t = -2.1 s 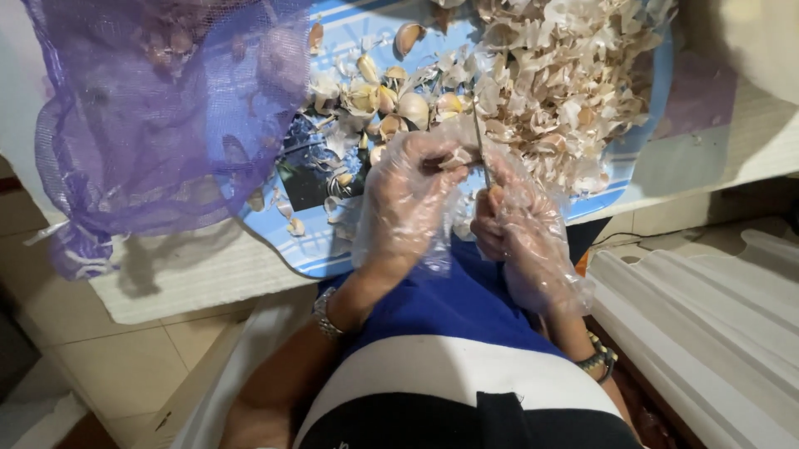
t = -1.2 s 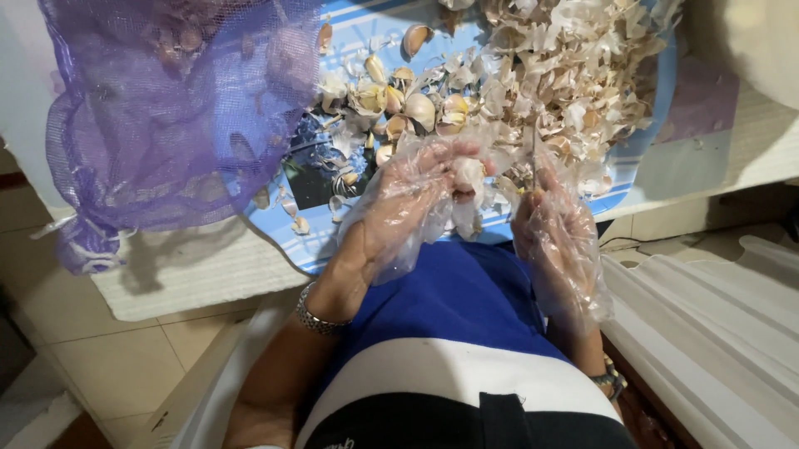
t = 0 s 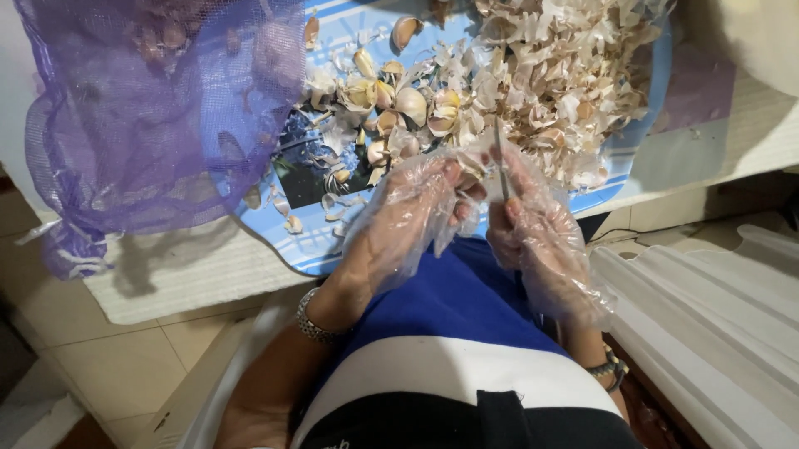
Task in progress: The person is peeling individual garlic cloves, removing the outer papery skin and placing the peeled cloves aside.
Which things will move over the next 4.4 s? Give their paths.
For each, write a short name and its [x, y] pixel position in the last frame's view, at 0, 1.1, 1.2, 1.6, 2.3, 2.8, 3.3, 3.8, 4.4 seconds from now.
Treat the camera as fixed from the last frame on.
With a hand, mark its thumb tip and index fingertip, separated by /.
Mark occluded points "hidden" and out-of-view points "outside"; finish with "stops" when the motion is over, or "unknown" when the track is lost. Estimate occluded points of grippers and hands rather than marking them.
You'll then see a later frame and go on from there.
small paring knife: [502, 168] [466, 207] [467, 207] [463, 193] [465, 185] [483, 158] [488, 164] [490, 176] [486, 173]
garlic clove: [469, 168] [452, 183] [452, 184] [454, 183] [458, 177] [468, 165] [459, 171] [461, 161] [469, 169]
left hand: [411, 157]/[471, 150] [409, 270]/[412, 180] [409, 283]/[409, 216] [456, 259]/[440, 188] [457, 230]/[459, 180] [452, 205]/[455, 184] [461, 182]/[463, 157] [456, 160]/[460, 155] [488, 181]/[472, 169]
right hand: [506, 201]/[496, 150] [470, 230]/[470, 172] [471, 230]/[471, 173] [469, 220]/[456, 181] [465, 206]/[463, 160] [481, 180]/[475, 174] [518, 183]/[494, 136] [523, 195]/[506, 165] [496, 216]/[483, 172]

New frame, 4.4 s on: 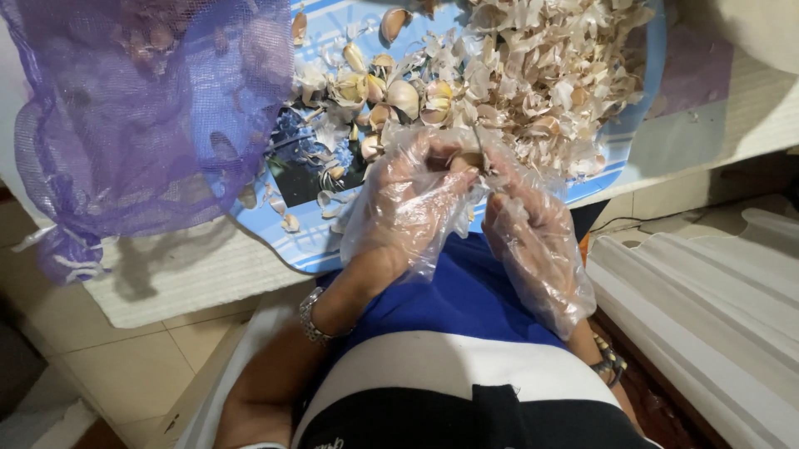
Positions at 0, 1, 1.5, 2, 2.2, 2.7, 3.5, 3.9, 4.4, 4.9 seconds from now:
small paring knife: [483, 165] [514, 165] [494, 182] [497, 169] [502, 175] [496, 167] [475, 203] [475, 202] [485, 168] [468, 217]
garlic clove: [466, 161] [461, 164] [467, 165] [465, 169] [469, 178] [458, 165] [446, 184] [448, 187] [452, 201] [452, 194]
left hand: [486, 172]/[469, 161] [435, 170]/[455, 131] [366, 191]/[425, 130] [473, 179]/[468, 145] [412, 170]/[453, 143] [359, 200]/[443, 134] [358, 166]/[433, 151] [403, 176]/[430, 166] [371, 186]/[406, 150] [368, 173]/[446, 168]
right hand: [494, 208]/[480, 164] [539, 178]/[507, 163] [530, 199]/[488, 155] [508, 197]/[485, 159] [512, 203]/[500, 189] [505, 192]/[488, 151] [511, 211]/[478, 159] [494, 221]/[480, 193] [503, 196]/[488, 184] [485, 238]/[473, 183]

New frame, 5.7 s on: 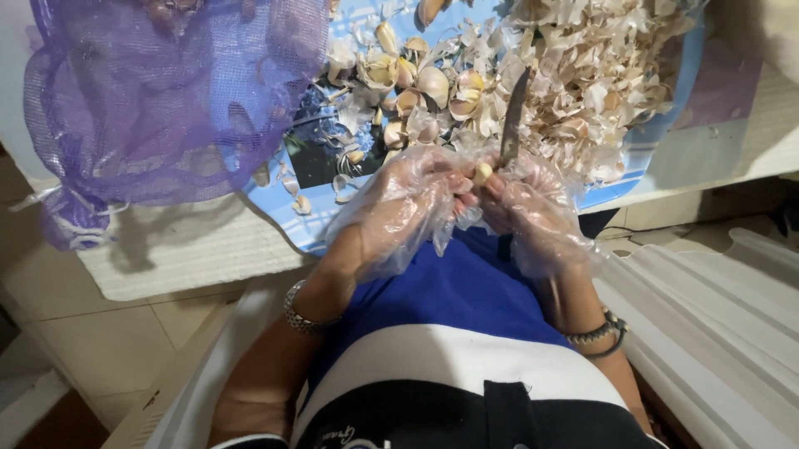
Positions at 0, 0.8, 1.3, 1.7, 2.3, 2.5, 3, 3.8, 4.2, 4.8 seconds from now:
small paring knife: [509, 137] [471, 147] [484, 130] [504, 129] [475, 158] [502, 148] [485, 184] [520, 182] [515, 195] [487, 196]
garlic clove: [483, 173] [448, 165] [447, 162] [460, 167] [464, 171] [457, 159] [464, 161] [468, 206] [467, 179] [469, 186]
left hand: [470, 160]/[462, 134] [428, 169]/[424, 143] [442, 174]/[424, 152] [464, 177]/[461, 153] [429, 161]/[458, 135] [450, 160]/[459, 131] [466, 159]/[468, 139] [469, 197]/[485, 179] [465, 180]/[474, 162] [465, 196]/[464, 171]
right hand: [489, 192]/[486, 193] [429, 201]/[438, 160] [469, 171]/[464, 174] [489, 180]/[462, 163] [489, 191]/[476, 207] [507, 183]/[480, 152] [492, 219]/[468, 172] [527, 207]/[503, 161] [527, 232]/[506, 170] [507, 226]/[483, 182]

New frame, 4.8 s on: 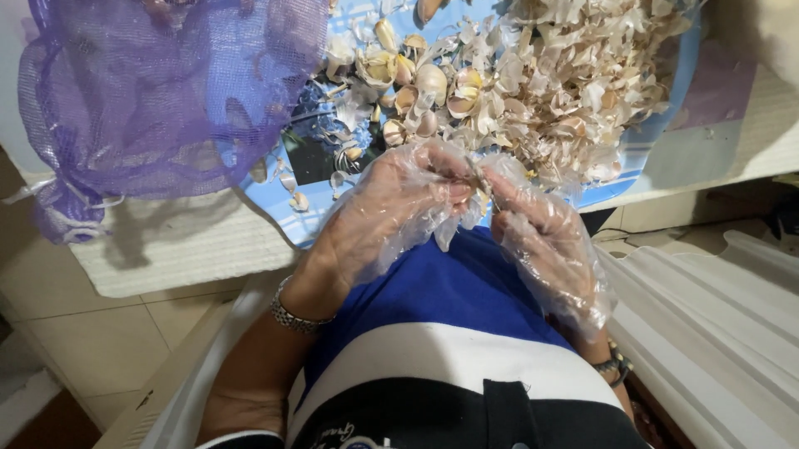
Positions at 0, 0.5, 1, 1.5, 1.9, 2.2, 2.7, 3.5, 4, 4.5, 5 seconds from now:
small paring knife: [487, 193] [479, 186] [520, 197] [498, 217] [504, 199] [511, 208] [494, 226] [514, 209] [497, 220] [510, 208] [500, 224]
garlic clove: [469, 183] [472, 197] [477, 199] [478, 197] [477, 205] [473, 196] [477, 200] [485, 203] stops
left hand: [465, 193]/[465, 168] [474, 204]/[474, 182] [472, 205]/[477, 186] [479, 204]/[480, 181] [472, 204]/[481, 186] [477, 197]/[488, 170] [483, 202]/[477, 170] [492, 207]/[482, 176] [476, 210]/[464, 179] [480, 212]/[470, 192] [469, 213]/[469, 193]
right hand: [506, 223]/[483, 179] [496, 214]/[473, 185] [538, 203]/[504, 182] [514, 245]/[496, 188] [520, 225]/[498, 178] [523, 244]/[509, 182] [525, 254]/[498, 196] [522, 240]/[499, 196] [512, 254]/[496, 207] [521, 240]/[494, 214] [516, 253]/[497, 197]

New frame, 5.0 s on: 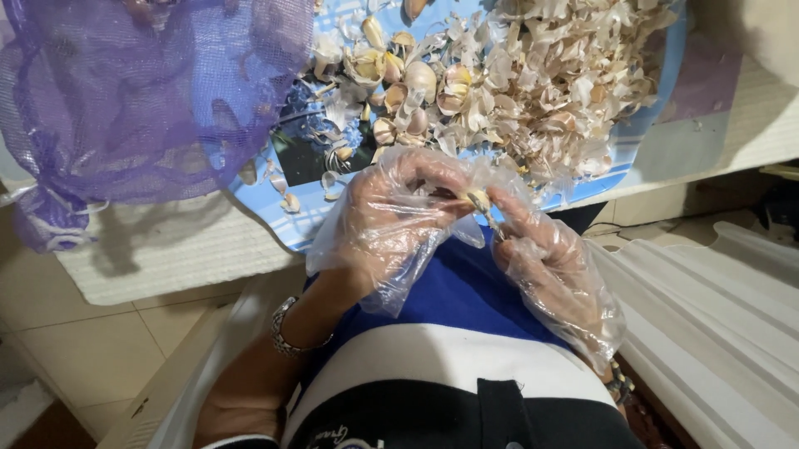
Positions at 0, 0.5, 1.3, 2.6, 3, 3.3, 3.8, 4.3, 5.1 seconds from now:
small paring knife: [492, 222] [490, 212] [487, 215] [513, 201] [517, 209] [501, 212] [531, 183] [495, 215] [496, 217]
left hand: [460, 212]/[459, 192] [428, 195]/[429, 172] [466, 212]/[452, 184] [401, 195]/[461, 184] [444, 194]/[475, 172] [453, 184]/[482, 171] [464, 189]/[490, 172] [394, 188]/[471, 171] [457, 175]/[481, 158]
right hand: [508, 251]/[488, 195] [504, 240]/[490, 193] [503, 243]/[489, 194] [521, 233]/[503, 203] [534, 255]/[520, 184] [509, 237]/[497, 183] [541, 215]/[524, 172] [506, 241]/[494, 190] [513, 244]/[494, 190]

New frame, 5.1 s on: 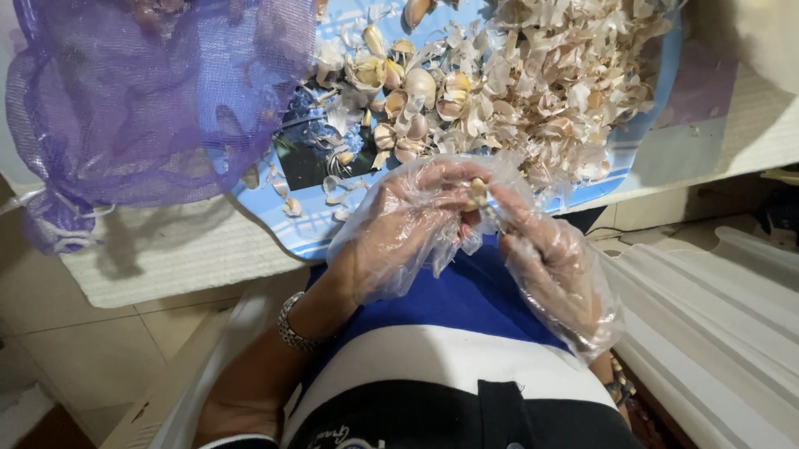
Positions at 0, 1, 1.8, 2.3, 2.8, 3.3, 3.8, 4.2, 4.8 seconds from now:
small paring knife: [494, 218] [509, 199] [487, 230] [488, 218] [504, 211] [492, 214] [526, 182] [515, 168] [501, 151]
garlic clove: [478, 191] [473, 208] [475, 199] [472, 196] [475, 206] [472, 206] [472, 204] outside hidden
left hand: [456, 177]/[479, 161] [443, 196]/[478, 186] [407, 189]/[471, 186] [399, 181]/[466, 188] [476, 205]/[488, 192] [462, 204]/[478, 189] [465, 199]/[489, 187] [659, 42]/outside [346, 154]/[344, 129]
right hand: [512, 246]/[492, 192] [524, 227]/[504, 197] [506, 248]/[491, 203] [505, 245]/[493, 202] [518, 239]/[501, 196] [513, 240]/[493, 205] [557, 194]/[548, 178] [659, 159]/[640, 139] [506, 174]/[486, 143]

